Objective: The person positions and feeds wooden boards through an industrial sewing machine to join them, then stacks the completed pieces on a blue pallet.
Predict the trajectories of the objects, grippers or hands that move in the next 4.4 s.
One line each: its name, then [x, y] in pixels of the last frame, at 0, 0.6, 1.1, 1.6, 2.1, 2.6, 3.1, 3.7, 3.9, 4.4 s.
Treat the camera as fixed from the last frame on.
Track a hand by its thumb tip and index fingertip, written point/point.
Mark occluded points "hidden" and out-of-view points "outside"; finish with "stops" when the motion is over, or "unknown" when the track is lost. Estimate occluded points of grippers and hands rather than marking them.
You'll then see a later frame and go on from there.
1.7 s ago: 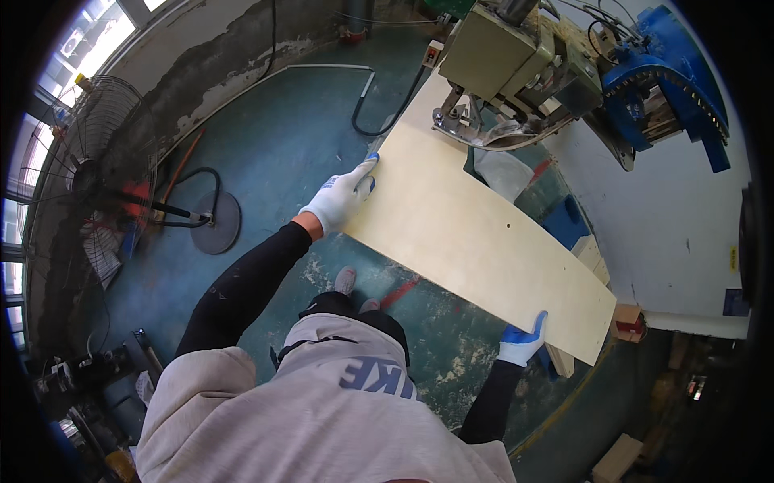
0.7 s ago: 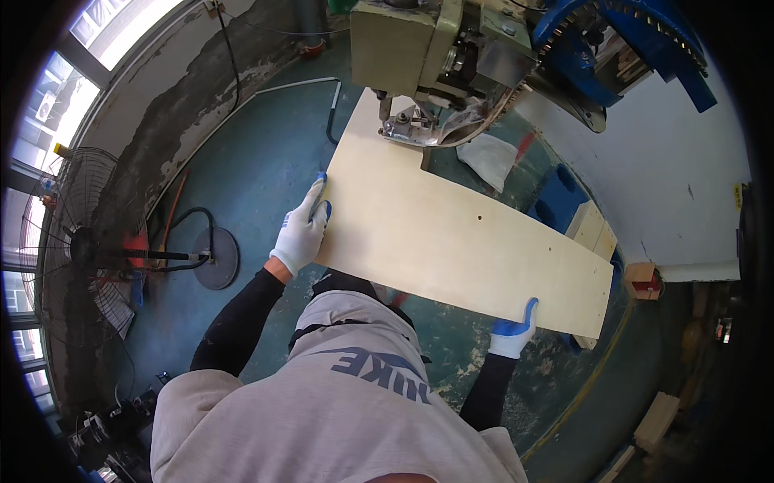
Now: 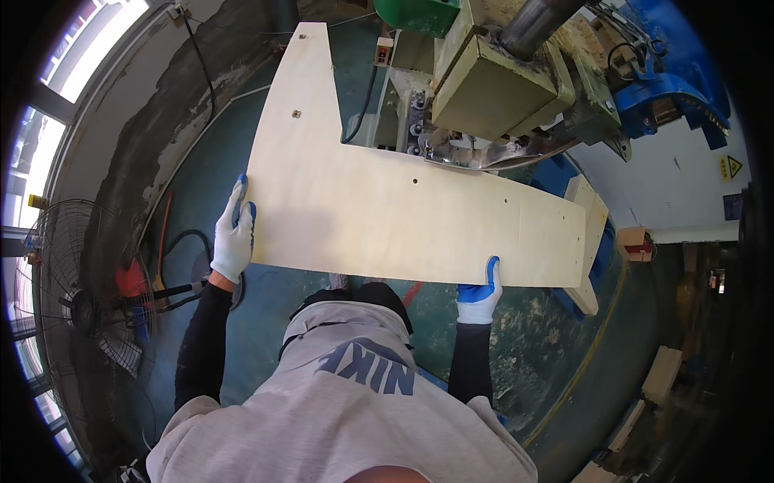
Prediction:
smooth L-shaped plywood board: [366, 215] [375, 182] [377, 186] [370, 183] [273, 205] [289, 178] [287, 177] [232, 203] [204, 215] [209, 199]
left hand: [248, 204]/[243, 181] [268, 171]/[261, 148] [271, 172]/[266, 144] [259, 175]/[252, 149] [172, 199]/[169, 182] [196, 176]/[189, 156] [197, 167]/[193, 148] [153, 196]/[151, 184] [129, 215]/[127, 202] [139, 209]/[135, 197]
right hand: [499, 259]/[486, 245] [508, 238]/[497, 225] [506, 242]/[494, 228] [533, 254]/[521, 238] [460, 258]/[449, 241] [471, 231]/[462, 219] [468, 236]/[461, 224] [481, 262]/[471, 246] [447, 257]/[438, 241] [443, 229]/[436, 215]

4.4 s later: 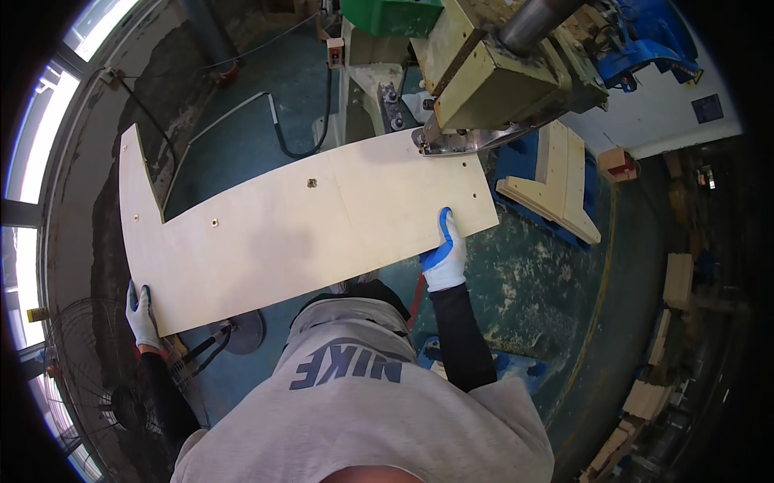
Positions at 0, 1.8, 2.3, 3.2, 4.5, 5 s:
smooth L-shaped plywood board: [215, 257] [183, 210] [185, 216] [176, 215] [184, 216] [305, 304]
left hand: [142, 289]/[134, 278] [113, 230]/[115, 227] [117, 239]/[119, 235] [112, 240]/[113, 236] [109, 255]/[112, 252] [193, 292]/[195, 296]
right hand: [451, 213]/[440, 201] [444, 194]/[437, 187] [443, 193]/[440, 187] [393, 213]/[391, 211] [392, 186]/[389, 180] [497, 307]/[504, 284]

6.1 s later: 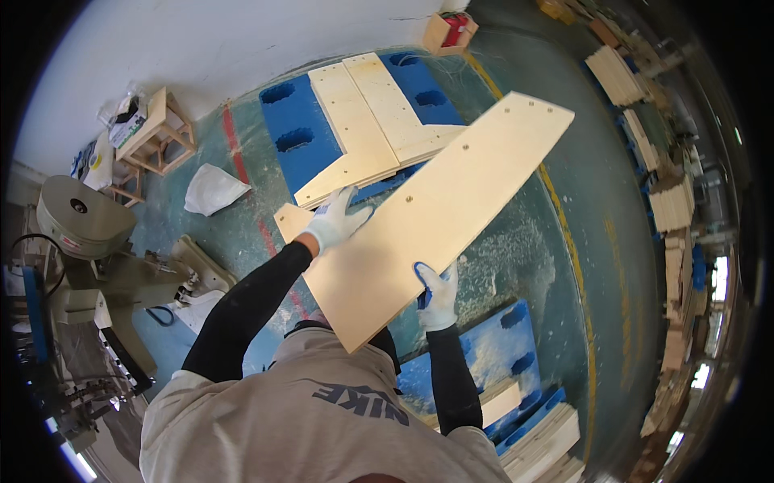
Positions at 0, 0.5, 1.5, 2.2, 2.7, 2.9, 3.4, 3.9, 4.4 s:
smooth L-shaped plywood board: [409, 235] [373, 116] [353, 131] stops
rough-edged L-shaped plywood board: [487, 407] [487, 407] [487, 407] [487, 407] [487, 407] [487, 407] [487, 407] [450, 443] [360, 456]
left hand: [368, 214]/[351, 192] [356, 123]/[340, 120] [336, 120]/[318, 126] [377, 212]/[372, 222] [447, 309]/[448, 311] [444, 344]/[446, 346] [423, 377]/[423, 373] [437, 400]/[435, 394] [352, 424]/[355, 426]
right hand: [422, 267]/[435, 239] [405, 123]/[406, 116] [402, 106]/[413, 102] [438, 139]/[438, 141] [402, 191]/[402, 193] [388, 249]/[387, 249] [387, 397]/[368, 400] [412, 427]/[401, 427] [369, 417]/[357, 410]

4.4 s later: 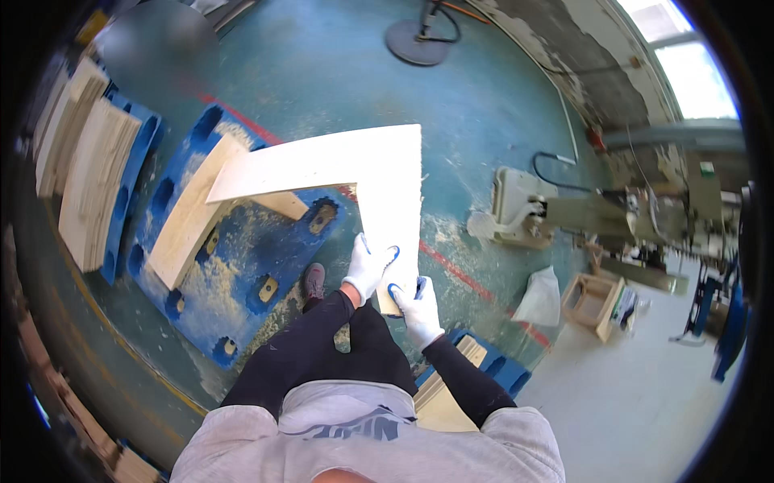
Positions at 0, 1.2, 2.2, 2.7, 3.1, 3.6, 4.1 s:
rough-edged L-shaped plywood board: [333, 159] [469, 313] [480, 291] [486, 350] [456, 398] [524, 319] [556, 329]
left hand: [395, 249]/[383, 236] [527, 301]/[538, 326] [506, 315]/[509, 306] [591, 396]/[590, 388] [573, 203]/[569, 197] [606, 135]/[596, 141] [626, 151]/[621, 157]
right hand: [393, 288]/[405, 282] [449, 372]/[453, 381] [361, 350]/[356, 356] [478, 321]/[472, 346] [514, 409]/[506, 408] [545, 326]/[545, 318] [567, 328]/[562, 322]

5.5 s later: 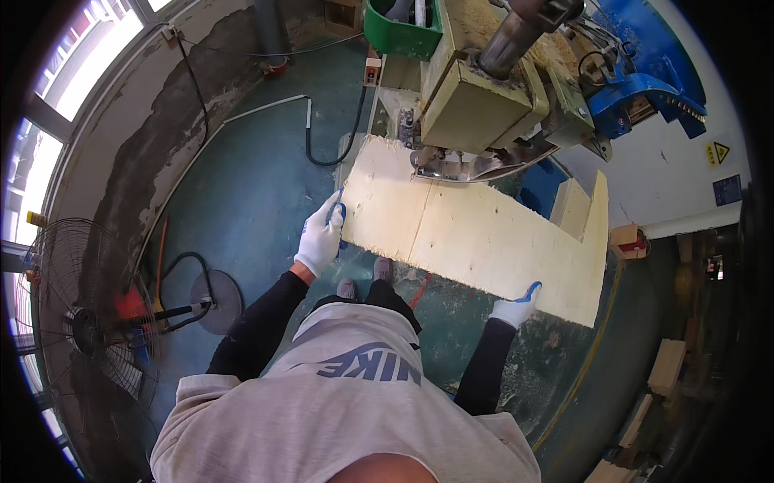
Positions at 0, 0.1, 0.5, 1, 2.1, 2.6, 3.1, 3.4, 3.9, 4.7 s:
rough-edged L-shaped plywood board: [522, 250] [523, 252] [543, 257] [544, 259] [546, 254] [547, 239] [554, 243] [541, 247] [470, 242] [469, 229]
left hand: [339, 209]/[339, 193] [337, 208]/[337, 193] [374, 201]/[372, 187] [379, 199]/[378, 190] [377, 191]/[379, 204] [387, 173]/[384, 189] [384, 171]/[385, 180] [366, 209]/[366, 212] [257, 183]/[264, 185] [271, 156]/[270, 139]
right hand: [541, 285]/[534, 271] [540, 285]/[533, 271] [558, 295]/[552, 280] [556, 291]/[548, 277] [560, 282]/[552, 268] [558, 271]/[549, 257] [561, 267]/[554, 256] [559, 282]/[550, 269] [487, 278]/[476, 261] [482, 263]/[474, 249]

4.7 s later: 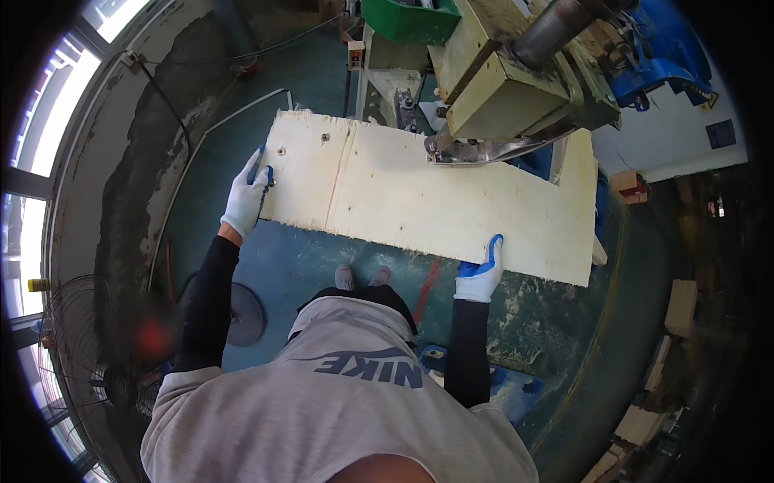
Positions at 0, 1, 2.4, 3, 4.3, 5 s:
rough-edged L-shaped plywood board: [487, 211] [475, 238] [423, 214] [428, 214] [317, 227] [302, 199]
left hand: [268, 171]/[262, 152] [248, 148]/[263, 141] [236, 195]/[244, 183] [260, 210]/[272, 200] [231, 230]/[228, 208] [244, 191]/[226, 176]
right hand: [502, 240]/[492, 227] [575, 296]/[567, 290] [521, 253]/[519, 251] [525, 250]/[524, 246] [445, 237]/[443, 227] [423, 217]/[424, 209]

